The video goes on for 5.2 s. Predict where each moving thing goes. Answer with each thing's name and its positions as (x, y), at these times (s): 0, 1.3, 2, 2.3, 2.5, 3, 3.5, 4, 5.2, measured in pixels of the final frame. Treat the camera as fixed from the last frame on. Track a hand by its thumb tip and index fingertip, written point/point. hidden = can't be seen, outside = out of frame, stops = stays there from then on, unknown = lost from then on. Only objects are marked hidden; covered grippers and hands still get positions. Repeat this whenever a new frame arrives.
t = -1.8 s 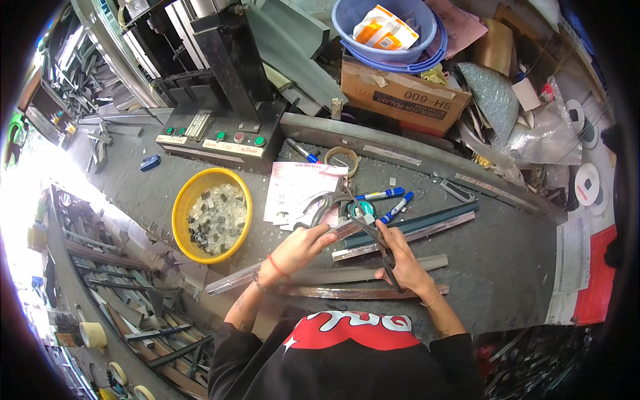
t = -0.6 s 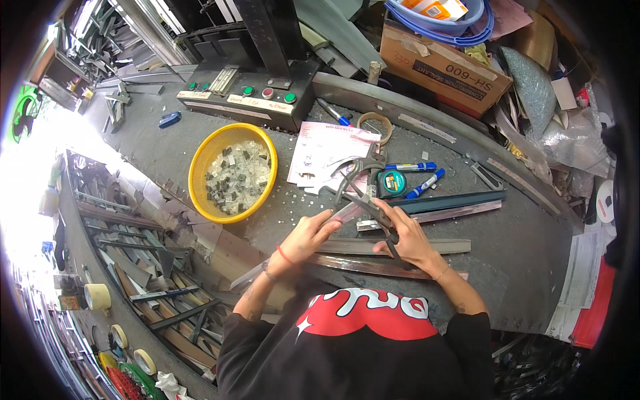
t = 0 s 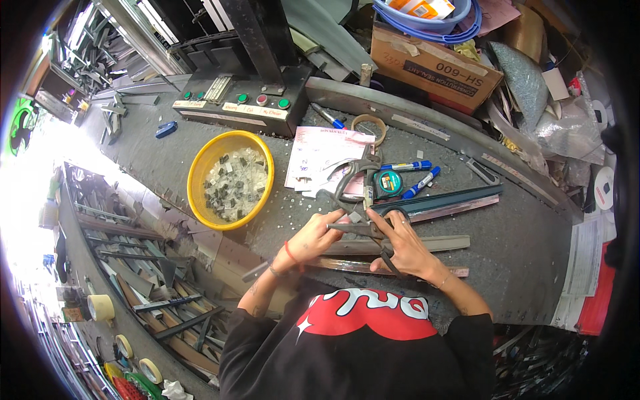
black-handled scissors: (374, 233) (379, 240) (436, 181) (448, 194) (448, 194) (448, 194) (452, 174) stops
shiny silver strip: (300, 247) (291, 252) (290, 240) (337, 262) (353, 278) (407, 264) (408, 257) stops
shiny silver strip: (432, 213) (432, 213) (432, 213) (432, 213) (432, 213) (432, 213) (420, 220) (411, 209) (424, 222)
left hand: (343, 228)/(343, 225) (357, 228)/(346, 237) (376, 228)/(364, 228) (419, 257)/(408, 239) (420, 273)/(413, 254) (378, 255)/(370, 236) (366, 232)/(369, 213) (324, 188)/(345, 200) (346, 220)/(359, 214)
right hand: (367, 271)/(370, 209) (365, 266)/(374, 219) (433, 197)/(443, 160) (436, 254)/(439, 224) (436, 268)/(438, 254) (493, 234)/(502, 222) (461, 185)/(471, 165) (411, 220)/(409, 191) (431, 232)/(429, 212)

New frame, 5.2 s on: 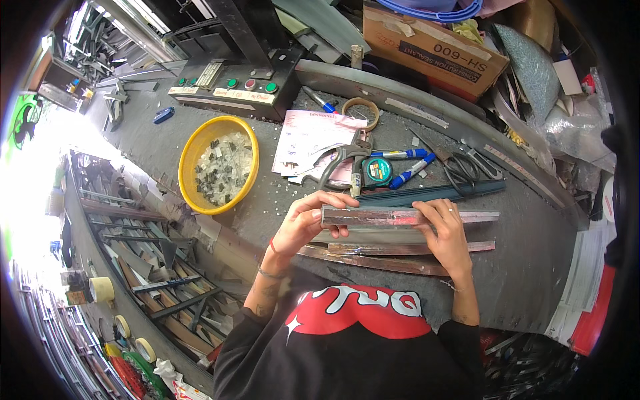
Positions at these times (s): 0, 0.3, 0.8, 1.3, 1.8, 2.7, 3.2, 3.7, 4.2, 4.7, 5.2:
shiny silver strip: (408, 217) (418, 216) (441, 216) (442, 227) (419, 234) (408, 221) (396, 225) (389, 229) (384, 226) stops
left hand: (320, 211)/(338, 204) (324, 212)/(324, 202) (332, 221)/(331, 216) (323, 227)/(319, 226) (309, 239)/(321, 228) (300, 217)/(304, 214) (425, 227)/(432, 217) (452, 245)/(466, 220) (452, 237)/(464, 217) (451, 237)/(462, 218) (451, 240)/(461, 223)
right hand: (419, 227)/(418, 206) (426, 226)/(424, 201) (439, 226)/(431, 203) (424, 231)/(415, 213) (402, 245)/(397, 227) (427, 226)/(433, 208) (477, 222)/(477, 222) (496, 238)/(492, 242) (498, 231)/(493, 231) (493, 231)/(488, 233) (489, 235)/(485, 234)

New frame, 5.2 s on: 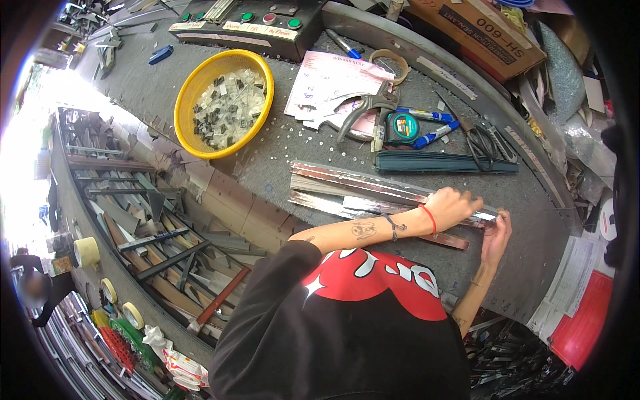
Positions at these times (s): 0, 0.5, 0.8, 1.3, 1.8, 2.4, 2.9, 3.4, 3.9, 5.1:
black-handled scissors: (472, 136) (472, 136) (472, 136) (472, 136) (472, 136) (472, 136) (469, 129) (460, 192) (437, 182) (505, 198)
shiny silver strip: (396, 188) (391, 188) (387, 190) (374, 176) (374, 181) (372, 184) (358, 180) (355, 171) (338, 172) (358, 191)
left hand: (463, 213)/(475, 198) (463, 246)/(470, 205) (463, 243)/(468, 203) (464, 248)/(462, 203) (462, 215)/(465, 193) (451, 199)/(462, 184) (410, 176)/(430, 158) (389, 174)/(428, 158) (374, 172)/(418, 157) (410, 208)/(438, 195)
right hand: (499, 215)/(495, 213) (494, 219)/(493, 225) (494, 215)/(489, 221) (485, 218)/(479, 218) (494, 208)/(488, 211) (495, 199)/(486, 198) (477, 146)/(487, 120) (435, 216)/(465, 171) (413, 217)/(439, 162) (492, 199)/(494, 188)

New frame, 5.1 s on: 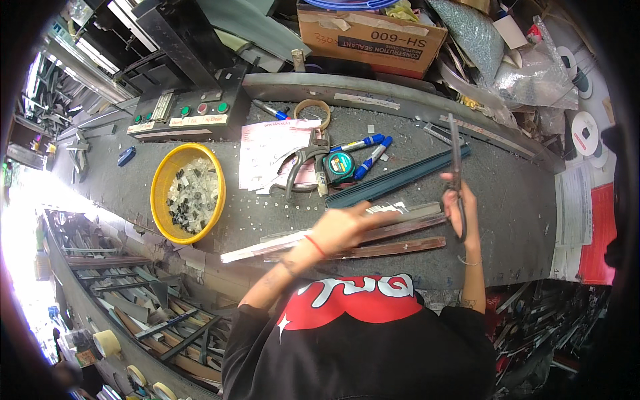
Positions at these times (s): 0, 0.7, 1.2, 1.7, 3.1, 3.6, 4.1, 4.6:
black-handled scissors: (458, 183) (487, 213) stops
dark teal strip with shiny side: (400, 178) (396, 183) (384, 183) (380, 190) (356, 205) (341, 200) (317, 218) (299, 230)
left hand: (370, 231)/(390, 211) (335, 207)/(338, 193) (294, 208)/(286, 184) (281, 208)/(289, 202) (272, 253)/(256, 239) (244, 238)/(235, 230) (297, 238)/(299, 216) (278, 247)/(287, 223)
right hand: (446, 191)/(447, 179) (467, 182)/(477, 170) (467, 161)/(459, 157) (464, 164)/(450, 159) (430, 155)/(419, 156) (409, 164)/(398, 163) (393, 194)/(388, 179) (410, 209)/(417, 213)

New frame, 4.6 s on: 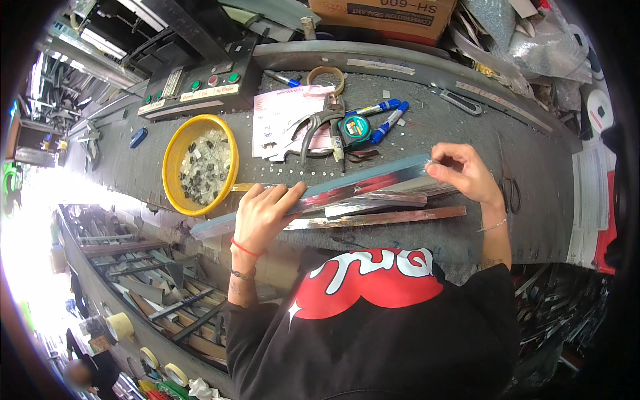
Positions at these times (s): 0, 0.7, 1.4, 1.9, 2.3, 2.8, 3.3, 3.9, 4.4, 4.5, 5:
black-handled scissors: (509, 187) (509, 187) (503, 185) (481, 166) (378, 177) (351, 212) (384, 240) (384, 284) (374, 316) (371, 328) (367, 295)
dark teal strip with shiny side: (315, 197) (306, 187) (355, 157) (300, 170) (243, 218) (234, 294) (305, 361) (352, 399) outside outside (345, 399)
left hand: (293, 214)/(301, 186) (321, 190)/(345, 165) (332, 173)/(376, 150) (316, 174)/(352, 150) (291, 190)/(314, 163) (278, 243)/(290, 216) (320, 284)/(323, 264) (333, 331)/(337, 313) (334, 346)/(333, 331) (335, 347)/(332, 333) (342, 331)/(348, 318)
right hand: (430, 170)/(437, 174) (425, 171)/(427, 178) (502, 198)/(517, 180) (477, 213)/(473, 151) (379, 236)/(381, 150) (364, 241)/(338, 173) (377, 234)/(348, 204) (382, 275)/(348, 253) (375, 300)/(341, 274) (376, 307)/(340, 282) (364, 274)/(342, 249)

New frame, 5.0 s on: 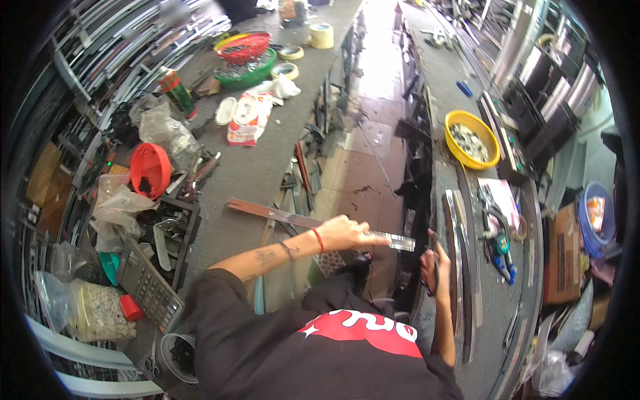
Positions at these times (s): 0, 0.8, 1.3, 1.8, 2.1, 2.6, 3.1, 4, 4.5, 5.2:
black-handled scissors: (433, 248) (463, 382) (461, 384) (475, 377) stops
shiny silver strip: (469, 220) (469, 220) (469, 220) (469, 220) (469, 220) (469, 220) (469, 220) (473, 226) (478, 244) (480, 245)
dark teal strip with shiny side: (320, 225) (442, 276) (451, 283) stops
silver metal pliers: (490, 208) (490, 208) (490, 208) (483, 212) (481, 212) (502, 204) (521, 199) (446, 394) (427, 397) (433, 394)
left hand: (360, 237)/(390, 239) (443, 307)/(463, 315) (451, 298)/(476, 291) (473, 216)/(493, 213) (467, 217)/(490, 213) (495, 198)/(504, 198) (521, 208)/(520, 202) (466, 253)/(471, 246) (468, 265)/(480, 265) (479, 265)/(481, 263)
right hand: (425, 253)/(433, 239) (453, 386)/(476, 384) (451, 393)/(470, 395) (473, 357)/(487, 360) (472, 347)/(483, 352) (506, 287)/(517, 286) (525, 232)/(498, 196) (440, 379)/(445, 386) (423, 396)/(433, 397) (432, 392)/(438, 392)

